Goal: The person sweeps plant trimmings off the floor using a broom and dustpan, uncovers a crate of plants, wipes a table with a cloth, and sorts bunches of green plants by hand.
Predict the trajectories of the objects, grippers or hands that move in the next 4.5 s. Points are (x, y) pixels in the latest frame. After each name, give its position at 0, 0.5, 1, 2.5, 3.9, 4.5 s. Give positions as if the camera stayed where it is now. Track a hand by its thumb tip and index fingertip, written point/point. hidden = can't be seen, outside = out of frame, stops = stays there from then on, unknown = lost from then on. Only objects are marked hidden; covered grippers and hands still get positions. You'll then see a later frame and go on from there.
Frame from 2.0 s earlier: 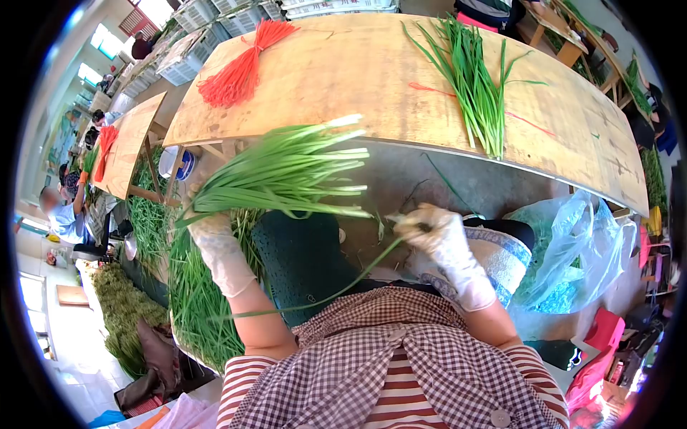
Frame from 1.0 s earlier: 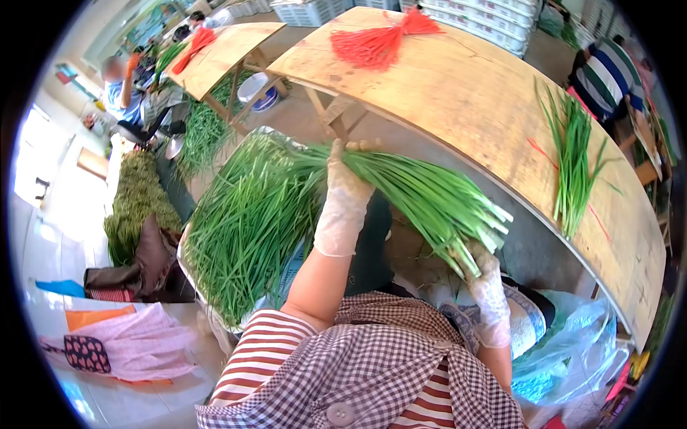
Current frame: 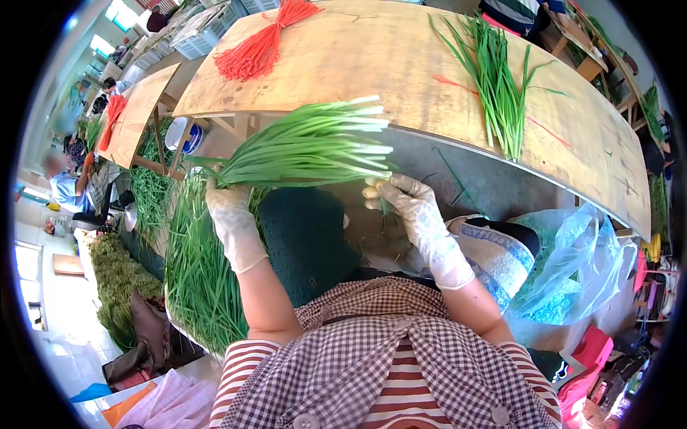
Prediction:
bunch of green garlic chives: (292, 150) (293, 148) (299, 147) (289, 154) (298, 151) (282, 207)
left hand: (221, 167)/(225, 160) (227, 157)/(230, 156) (235, 157)/(231, 158) (198, 164)/(210, 152) (217, 156)/(220, 146) (172, 151)/(186, 158)
right hand: (378, 193)/(374, 179) (362, 189)/(359, 187) (411, 204)/(416, 179) (397, 189)/(390, 180) (365, 223)/(373, 198) (401, 220)/(389, 208)

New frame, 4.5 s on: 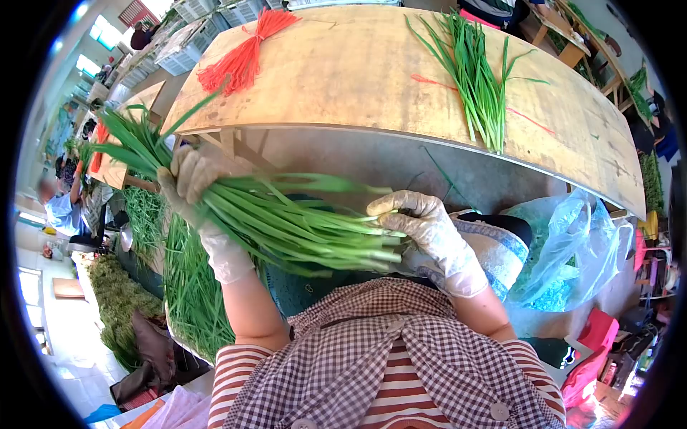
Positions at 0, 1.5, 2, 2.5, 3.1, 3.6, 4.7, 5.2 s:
bunch of green garlic chives: (268, 218) (282, 218) (277, 220) (272, 229) (268, 234) (271, 234) (279, 249) (253, 241)
left hand: (161, 171)/(174, 177) (192, 191)/(197, 194) (172, 209)/(181, 208) (165, 213)/(174, 210) (148, 236)/(159, 228) (144, 236)/(156, 231) (142, 225)/(153, 224) (118, 201)/(133, 204)
right hand: (386, 221)/(374, 210) (400, 213)/(399, 208) (386, 234)/(379, 222) (375, 252)/(370, 251) (365, 256)/(359, 244) (426, 239)/(421, 229) (408, 210)/(410, 183) (407, 219)/(405, 157)

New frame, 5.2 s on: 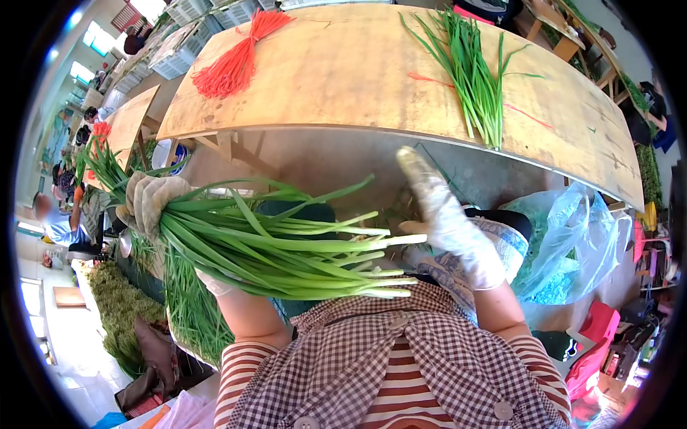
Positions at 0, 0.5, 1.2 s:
bunch of green garlic chives: (255, 245) (194, 242) (310, 45)
left hand: (116, 209)/(132, 211) (87, 170)/(100, 183) (253, 123)/(265, 125)
right hand: (408, 217)/(405, 156) (421, 231)/(417, 216) (401, 126)/(415, 124)

